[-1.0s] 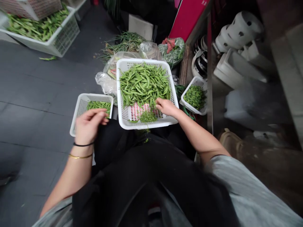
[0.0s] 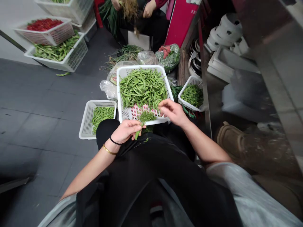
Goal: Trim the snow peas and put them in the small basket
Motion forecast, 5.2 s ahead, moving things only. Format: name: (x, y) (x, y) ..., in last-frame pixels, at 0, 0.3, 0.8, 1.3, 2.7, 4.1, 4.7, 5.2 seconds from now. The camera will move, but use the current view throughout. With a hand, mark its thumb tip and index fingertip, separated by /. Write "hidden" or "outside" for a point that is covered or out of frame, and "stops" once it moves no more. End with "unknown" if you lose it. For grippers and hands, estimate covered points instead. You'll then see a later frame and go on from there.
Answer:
pile of snow pea trimmings: (147, 117) (147, 117) (147, 117) (147, 117) (147, 117) (147, 117) (144, 119) (153, 130)
snow pea pod: (138, 133) (144, 128) (121, 118) (125, 115) (125, 115) hidden hidden hidden
snow pea pod: hidden hidden hidden hidden (138, 119) (121, 112) (114, 118) hidden
left hand: (143, 127)/(145, 127) (147, 133)/(146, 134) (120, 115)/(123, 114) (123, 112)/(125, 111) (137, 114)/(132, 113) (122, 103)/(125, 108) (115, 111)/(117, 114) (140, 132)/(141, 135)
right hand: (157, 112)/(156, 110) (145, 130)/(148, 132) (143, 111)/(142, 109) (135, 114)/(135, 111) (140, 120)/(141, 119) (145, 113)/(146, 114) (147, 116)/(141, 118) (159, 127)/(153, 126)

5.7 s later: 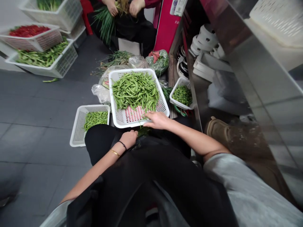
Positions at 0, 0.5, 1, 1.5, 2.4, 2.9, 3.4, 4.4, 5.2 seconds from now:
snow pea pod: hidden hidden hidden hidden hidden (138, 118) (146, 116) (136, 122) (133, 113)
handful of snow peas: hidden hidden (131, 140) (128, 118) (131, 111) (125, 111) (126, 112) (127, 114) (121, 113)
left hand: (137, 137)/(137, 137) (132, 134)/(129, 139) (135, 140)/(135, 144) (136, 117)/(136, 121) (139, 111)/(136, 107) (118, 95)/(136, 102) (132, 107)/(125, 102) (138, 115)/(136, 117) (131, 111)/(127, 113)
right hand: (145, 125)/(146, 119) (150, 130)/(150, 131) (148, 135)/(144, 134) unknown

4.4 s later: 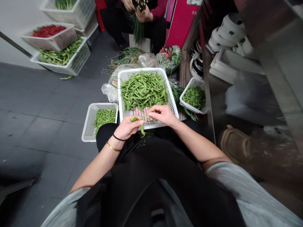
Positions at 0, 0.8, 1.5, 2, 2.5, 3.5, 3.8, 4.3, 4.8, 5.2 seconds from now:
snow pea pod: (143, 129) (140, 119) (142, 117) (138, 113) (127, 112) hidden hidden hidden hidden hidden
handful of snow peas: (134, 120) (128, 118) (133, 121) (132, 118) (123, 114) (131, 120) (131, 119) (133, 120) (136, 126) (127, 119)
snow pea pod: hidden hidden hidden hidden hidden (159, 109) (161, 107) (138, 129) (144, 127) (140, 121)
left hand: (145, 122)/(142, 122) (138, 117)/(134, 118) (142, 120)/(139, 118) (139, 116)/(135, 106) (128, 110)/(130, 108) (139, 115)/(140, 118) (140, 115)/(142, 116) (141, 119)/(143, 123) (143, 118)/(142, 122) (137, 116)/(136, 117)
right hand: (148, 115)/(148, 116) (146, 120)/(147, 119) (142, 112)/(143, 117) (137, 109)/(139, 114) unknown

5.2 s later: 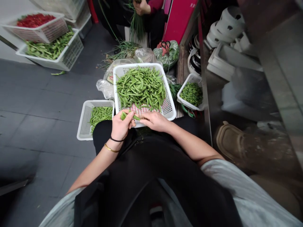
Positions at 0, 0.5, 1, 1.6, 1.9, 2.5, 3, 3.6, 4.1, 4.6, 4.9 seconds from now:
handful of snow peas: (124, 116) (131, 118) (119, 119) (130, 119) (132, 123) (121, 119) (132, 124) (118, 117) (109, 118) (121, 121) (133, 122)
snow pea pod: hidden hidden (150, 104) (138, 129) (137, 134) (136, 118) (136, 119) hidden hidden hidden hidden
snow pea pod: hidden hidden hidden hidden hidden hidden hidden hidden hidden (144, 104) (141, 118)
left hand: (133, 113)/(133, 115) (138, 116)/(135, 119) (123, 113)/(124, 111) (139, 118)/(139, 119) (141, 123)/(142, 127) (133, 118)/(131, 118) (141, 121)/(139, 125) (121, 108)/(121, 113) (112, 109)/(114, 111) (130, 118)/(129, 117) (141, 116)/(141, 118)
right hand: (143, 119)/(144, 119) (139, 112)/(141, 118) (152, 105)/(152, 104) (141, 121)/(142, 122) (140, 120)/(142, 122) (140, 122)/(142, 124) (138, 119)/(142, 124) (134, 114)/(130, 108) (144, 115)/(142, 115) (145, 100)/(144, 100) (144, 117)/(141, 115)

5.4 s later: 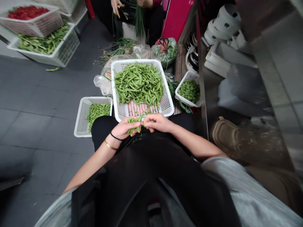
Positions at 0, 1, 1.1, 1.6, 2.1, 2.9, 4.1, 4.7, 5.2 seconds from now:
handful of snow peas: (133, 125) (107, 113) (111, 115) (122, 119) (130, 127) (122, 115) (96, 110) hidden hidden
snow pea pod: hidden hidden hidden (142, 102) (136, 122) (127, 120) hidden hidden hidden
snow pea pod: hidden hidden hidden hidden hidden hidden (154, 98) (140, 123) (133, 131)
left hand: (141, 124)/(141, 125) (109, 102)/(111, 106) (111, 104)/(112, 106) (131, 112)/(129, 113) (139, 124)/(141, 124) (129, 108)/(125, 108) unknown
right hand: (146, 123)/(148, 124) (141, 111)/(141, 115) (142, 114)/(141, 113) (142, 103)/(144, 104) (139, 118)/(138, 118) (141, 116)/(144, 117) (155, 95)/(156, 96) (142, 128)/(143, 130) (144, 125)/(146, 123)

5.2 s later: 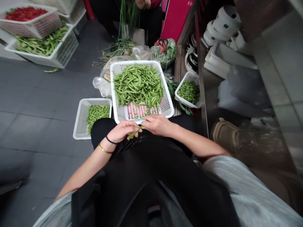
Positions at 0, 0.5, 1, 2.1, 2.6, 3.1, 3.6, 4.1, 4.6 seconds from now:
snow pea pod: (133, 134) (122, 113) (118, 113) (131, 127) (124, 124) (126, 119) (128, 115) (128, 120) (131, 124)
snow pea pod: hidden hidden (147, 101) (136, 136) (131, 128) hidden hidden hidden hidden
snow pea pod: hidden hidden hidden hidden hidden (148, 107) (140, 115) (139, 123) (141, 132)
left hand: (140, 129)/(142, 131) (117, 110)/(120, 109) (126, 112)/(127, 115) (140, 130)/(141, 133) (132, 120)/(134, 123) (124, 114)/(125, 113) (138, 113)/(135, 115) (139, 118)/(136, 122) (140, 126)/(142, 128)
right hand: (144, 127)/(146, 126) (145, 111)/(143, 115) (147, 98)/(148, 96) (153, 115)/(154, 115) (144, 119)/(142, 123) (146, 104)/(150, 104) (142, 114)/(143, 111) (140, 129)/(148, 129) (147, 126)/(152, 129)

